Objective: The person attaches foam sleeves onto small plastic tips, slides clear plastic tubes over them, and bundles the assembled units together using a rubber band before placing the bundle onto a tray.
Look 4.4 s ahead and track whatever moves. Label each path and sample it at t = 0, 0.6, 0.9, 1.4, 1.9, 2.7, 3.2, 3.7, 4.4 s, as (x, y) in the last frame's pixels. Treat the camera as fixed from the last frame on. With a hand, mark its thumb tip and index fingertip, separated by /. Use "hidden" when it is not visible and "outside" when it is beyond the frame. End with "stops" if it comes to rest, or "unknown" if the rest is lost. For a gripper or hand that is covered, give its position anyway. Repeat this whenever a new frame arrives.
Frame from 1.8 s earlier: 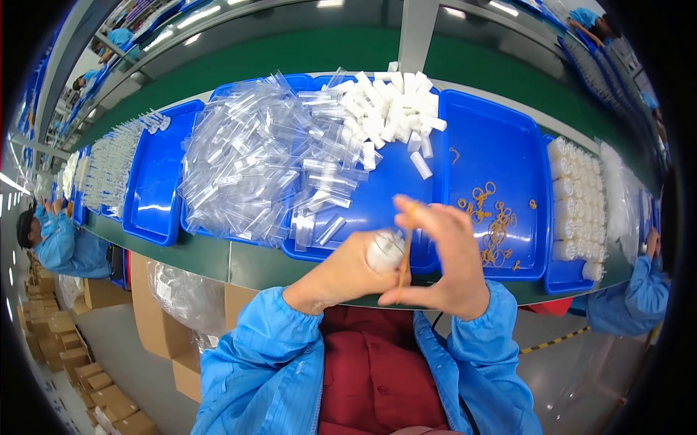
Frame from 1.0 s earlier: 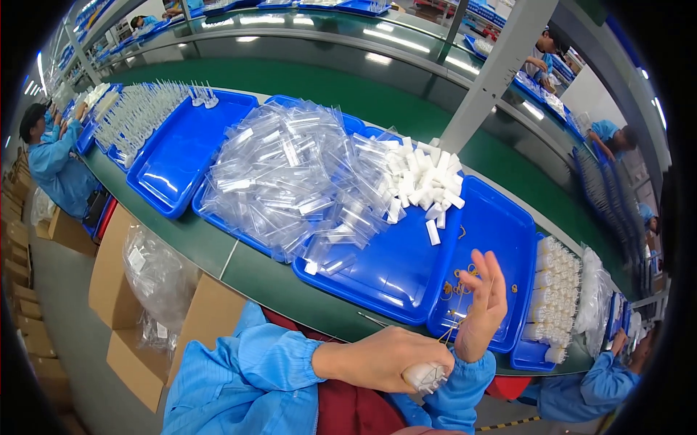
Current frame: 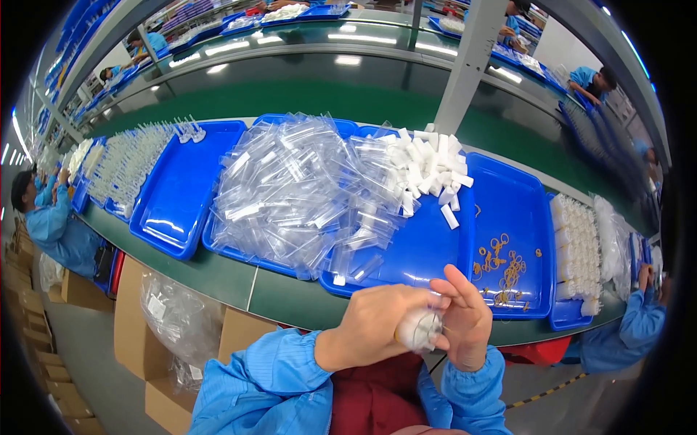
bundle of white foam tips in clear tubes: (419, 330) (438, 296) (426, 304) (423, 302) (431, 296) (433, 299) (433, 305) (431, 299) (415, 326)
yellow rubber band: (418, 309) (432, 293) (419, 297) (424, 292) (430, 287) (438, 298) (440, 305) (435, 300) (415, 332)
left hand: (437, 334)/(437, 288) (415, 322)/(416, 255) (415, 323)/(411, 262) (415, 319)/(406, 254) (422, 321)/(413, 259) (410, 322)/(418, 283) (413, 318)/(418, 286) (409, 320)/(408, 272) (402, 356)/(418, 281)
right hand: (428, 353)/(451, 270) (420, 308)/(442, 287) (418, 333)/(436, 296) (431, 322)/(434, 280) (443, 308)/(440, 270) (448, 305)/(451, 269) (446, 304)/(448, 276) (427, 326)/(451, 288) (418, 358)/(432, 299)

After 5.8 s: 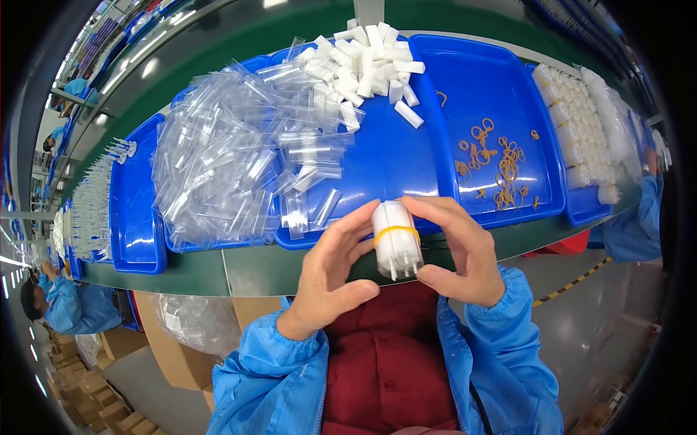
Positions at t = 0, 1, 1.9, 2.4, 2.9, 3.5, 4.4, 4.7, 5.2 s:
bundle of white foam tips in clear tubes: (396, 239) (398, 237) (412, 252) (418, 231) (420, 245) (418, 248) (392, 246) (387, 235) (399, 243)
yellow rubber band: (395, 229) (397, 240) (425, 251) (424, 224) (434, 235) (420, 244) (375, 232) (391, 250) (399, 260)
left hand: (383, 282)/(362, 197) (397, 279)/(364, 212) (400, 276)/(394, 229) (385, 250)/(396, 235) (387, 247)/(407, 259) (386, 251)/(402, 240) (386, 263)/(376, 216) (389, 266)/(380, 216) (394, 268)/(392, 214)
right hand: (416, 274)/(408, 206) (408, 272)/(407, 213) (436, 228)/(414, 224) (453, 204)/(423, 181) (433, 205)/(437, 215) (418, 236)/(431, 207) (404, 256)/(400, 204) (397, 268)/(406, 205) (405, 276)/(414, 211)

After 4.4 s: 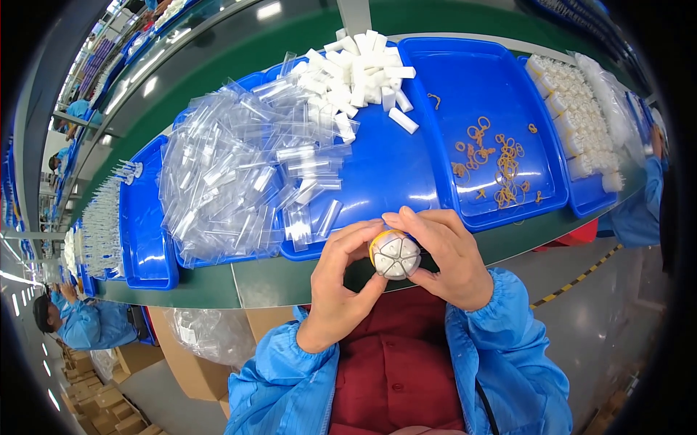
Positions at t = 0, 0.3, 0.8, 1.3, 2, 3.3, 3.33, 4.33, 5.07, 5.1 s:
bundle of white foam tips in clear tubes: (394, 253) (389, 244) (401, 250) (625, 202) (609, 188) stops
yellow rubber band: (376, 241) (393, 258) (401, 268) hidden hidden hidden hidden hidden hidden hidden
pronged plastic tip holder: hidden hidden hidden hidden hidden (127, 163) (122, 167) (367, 255) (369, 243) (368, 242)
white foam sleeve: (403, 120) (403, 120) (403, 120) (403, 120) (403, 120) (418, 173) (417, 170) (386, 233) (376, 233) (375, 231)
left hand: (390, 271)/(376, 226) (392, 273)/(381, 225) (397, 276)/(393, 222) (399, 258)/(403, 217) (390, 265)/(395, 228) (134, 169)/(128, 162) (130, 170)/(123, 162) (362, 274)/(358, 270) (370, 267)/(369, 249) (370, 266)/(369, 249)
right hand: (407, 262)/(396, 214) (401, 275)/(403, 214) (407, 283)/(412, 219) (614, 201)/(630, 201) (619, 181)/(629, 175) (420, 179)/(422, 149) (423, 174)/(428, 144) (403, 212)/(399, 203) (393, 121)/(390, 105) (390, 131)/(387, 116)

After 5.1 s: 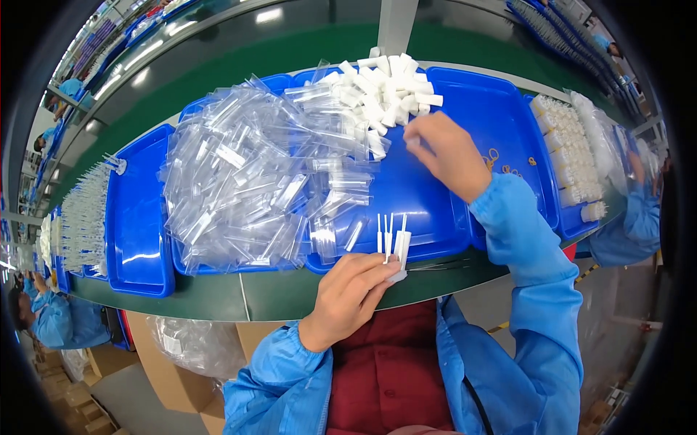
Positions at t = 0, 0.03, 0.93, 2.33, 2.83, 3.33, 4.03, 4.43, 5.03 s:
white foam sleeve: (410, 148) (410, 148) (428, 244) (412, 254) (412, 256) (409, 256) hidden hidden hidden
white foam sleeve: (429, 125) (429, 125) (429, 125) (429, 206) (432, 212) (423, 233) (412, 249) (410, 244) (401, 239)
left hand: (389, 278)/(396, 261) (389, 278)/(396, 261) (388, 292)/(407, 277) (388, 287)/(406, 271) (381, 291)/(410, 273) (381, 288)/(408, 269) (390, 268)/(392, 256) (389, 269)/(395, 259) (383, 270)/(398, 261)
right hand: (415, 142)/(414, 127) (412, 151)/(411, 136) (434, 229)/(428, 233) (430, 198)/(427, 184) (429, 198)/(426, 194) (425, 207)/(425, 206) (416, 239)/(420, 227) (430, 128)/(426, 104) (430, 186)/(419, 156)

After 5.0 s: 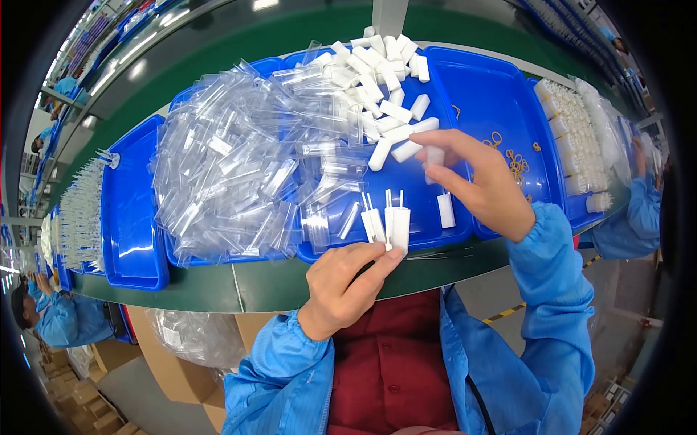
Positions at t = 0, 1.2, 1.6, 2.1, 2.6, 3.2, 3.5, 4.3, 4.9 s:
pronged plastic tip holder: (387, 233) (386, 244) (388, 242) (387, 243) (406, 225) (402, 232) (406, 238) (420, 253) (401, 237)
white foam sleeve: (433, 163) (403, 237) (401, 237) (398, 239) hidden hidden hidden hidden hidden
white foam sleeve: (445, 211) (445, 211) (445, 211) (428, 178) (359, 235) stops
white foam sleeve: (406, 150) (414, 152) (414, 152) (414, 152) (414, 152) (438, 155) (449, 156) (437, 205) (416, 226)
left hand: (382, 260)/(396, 252) (384, 275)/(404, 262) (385, 268)/(390, 258) (382, 272)/(394, 259) (394, 258)/(411, 238) (390, 260)/(412, 248) (386, 268)/(411, 256) (407, 290)/(427, 269) (390, 275)/(414, 255)
right hand: (431, 172)/(420, 140) (404, 229)/(396, 213) (446, 208)/(430, 189) (435, 190)/(427, 175) (432, 178)/(423, 164) (426, 170)/(405, 154) (437, 155)/(424, 146) (439, 166)/(418, 180) (425, 197)/(410, 203)

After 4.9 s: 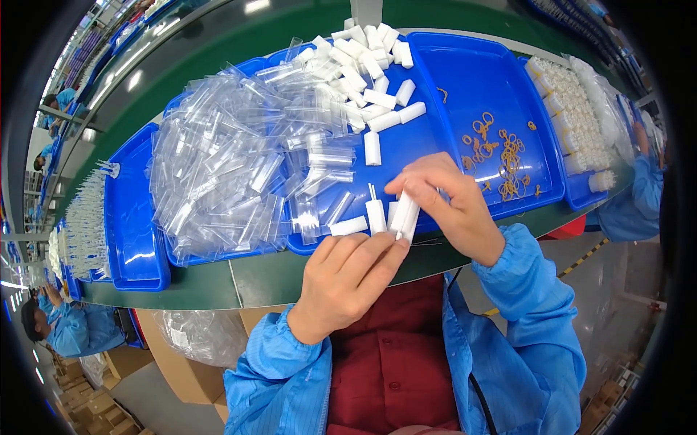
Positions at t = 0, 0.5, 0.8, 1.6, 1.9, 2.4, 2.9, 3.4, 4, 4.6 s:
pronged plastic tip holder: (392, 224) (397, 229) (397, 228) (404, 233) (378, 243) (378, 237) (387, 225) (384, 225) (379, 219) (397, 223)
white foam sleeve: (406, 212) (404, 229) (404, 231) hidden hidden hidden hidden hidden hidden hidden
white foam sleeve: (372, 149) (372, 149) (372, 149) (372, 149) (372, 149) (382, 143) (391, 144) stops
clear plastic tube: hidden hidden hidden hidden hidden hidden (428, 199) (420, 211) (416, 218) (435, 204)
left hand: (383, 264)/(405, 243) (378, 256)/(384, 249) (387, 256)/(370, 222) (402, 261)/(404, 234) (379, 267)/(375, 245) (383, 260)/(372, 239) (393, 249)/(386, 223) (388, 243)/(376, 220) (384, 237)/(386, 221) (375, 253)/(379, 229)
right hand: (412, 182)/(399, 189) (399, 220)/(395, 212) (407, 219)/(410, 210) (415, 261)/(417, 236) (378, 174)/(376, 153) (401, 182)/(392, 152) (439, 201)/(424, 157) (419, 217)/(424, 183) (414, 224)/(418, 200) (437, 206)/(435, 173)

